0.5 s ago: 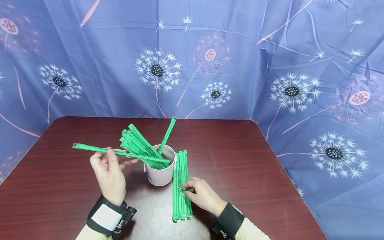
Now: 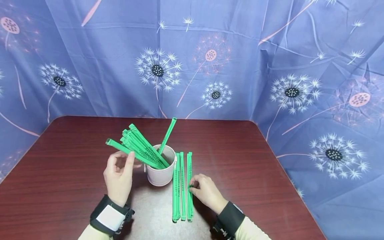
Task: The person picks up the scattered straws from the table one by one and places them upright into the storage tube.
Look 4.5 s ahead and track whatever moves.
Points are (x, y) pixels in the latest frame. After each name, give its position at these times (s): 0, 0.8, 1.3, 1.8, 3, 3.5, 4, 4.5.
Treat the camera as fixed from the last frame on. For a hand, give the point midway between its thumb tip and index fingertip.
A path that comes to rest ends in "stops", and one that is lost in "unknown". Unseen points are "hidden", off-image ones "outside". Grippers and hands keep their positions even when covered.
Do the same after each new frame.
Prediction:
green wrapped straw: (190, 186) (193, 187) (191, 175) (178, 170) (149, 162) (129, 153) (124, 151) (133, 155)
left hand: (133, 154) (142, 159) (150, 163) (161, 163) (142, 156) (119, 149) (114, 148) (130, 152)
right hand: (191, 189) (194, 186) (194, 177) (181, 177) (180, 187) (188, 190) (194, 186) (195, 186)

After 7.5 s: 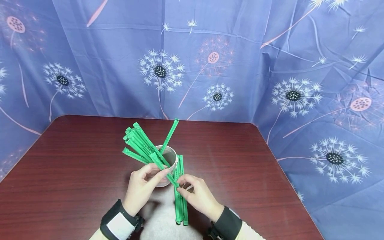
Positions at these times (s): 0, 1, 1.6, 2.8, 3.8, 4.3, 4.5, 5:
green wrapped straw: (168, 175) (129, 157) (131, 158) (147, 160) (146, 163) (146, 163) (146, 163) hidden
green wrapped straw: hidden (186, 189) (188, 189) (190, 186) (180, 172) (169, 174) (167, 174) (153, 165)
left hand: (169, 170) (120, 152) (126, 152) (149, 161) (160, 167) (168, 169) (167, 168) (147, 155)
right hand: (179, 188) (184, 198) (190, 195) (192, 187) (183, 182) (179, 186) (178, 187) (176, 193)

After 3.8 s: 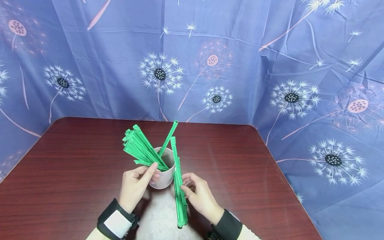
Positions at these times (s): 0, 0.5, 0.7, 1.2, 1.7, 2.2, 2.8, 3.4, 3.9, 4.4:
green wrapped straw: (179, 173) (169, 175) (167, 175) (153, 166) (135, 153) (127, 152) (143, 158) stops
green wrapped straw: hidden hidden hidden hidden (186, 189) (186, 189) (186, 189) (189, 189) (190, 182) (181, 172)
left hand: (160, 169) (168, 170) (167, 169) (147, 157) (126, 145) (120, 147) (144, 157) (145, 159) (150, 166) (166, 169)
right hand: (183, 183) (178, 188) (177, 188) (176, 194) (178, 202) (183, 201) (187, 195) (190, 193) (192, 186) (184, 185)

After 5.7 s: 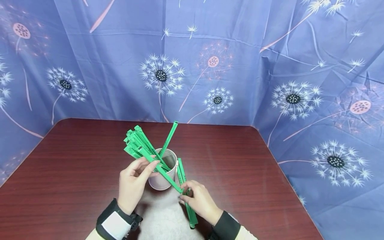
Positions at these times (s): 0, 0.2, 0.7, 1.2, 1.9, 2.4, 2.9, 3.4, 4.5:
green wrapped straw: (161, 171) (154, 165) (138, 153) (146, 159) (151, 162) (149, 164) (149, 164) (149, 164) hidden
green wrapped straw: (188, 190) (188, 190) (189, 190) (188, 191) (188, 191) (189, 188) (183, 172) (165, 172) (144, 160)
left hand: (157, 161) (149, 157) (132, 147) (146, 154) (153, 162) (152, 167) (165, 171) (170, 171) (133, 149)
right hand: (182, 194) (186, 195) (188, 195) (188, 197) (189, 197) (190, 191) (187, 182) (178, 190) (182, 193)

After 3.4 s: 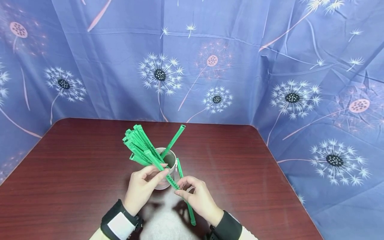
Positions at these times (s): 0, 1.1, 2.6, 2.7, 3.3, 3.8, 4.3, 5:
green wrapped straw: (164, 171) (143, 159) (147, 160) (146, 160) (144, 163) stops
green wrapped straw: (186, 192) (186, 192) (188, 190) (188, 190) (190, 187) (191, 176) (177, 175) (157, 164)
left hand: (169, 170) (132, 148) (145, 158) (144, 158) (150, 163) (166, 169) (171, 167) (155, 160)
right hand: (177, 190) (181, 192) (192, 199) (191, 199) (195, 197) (194, 189) (183, 192) (180, 180)

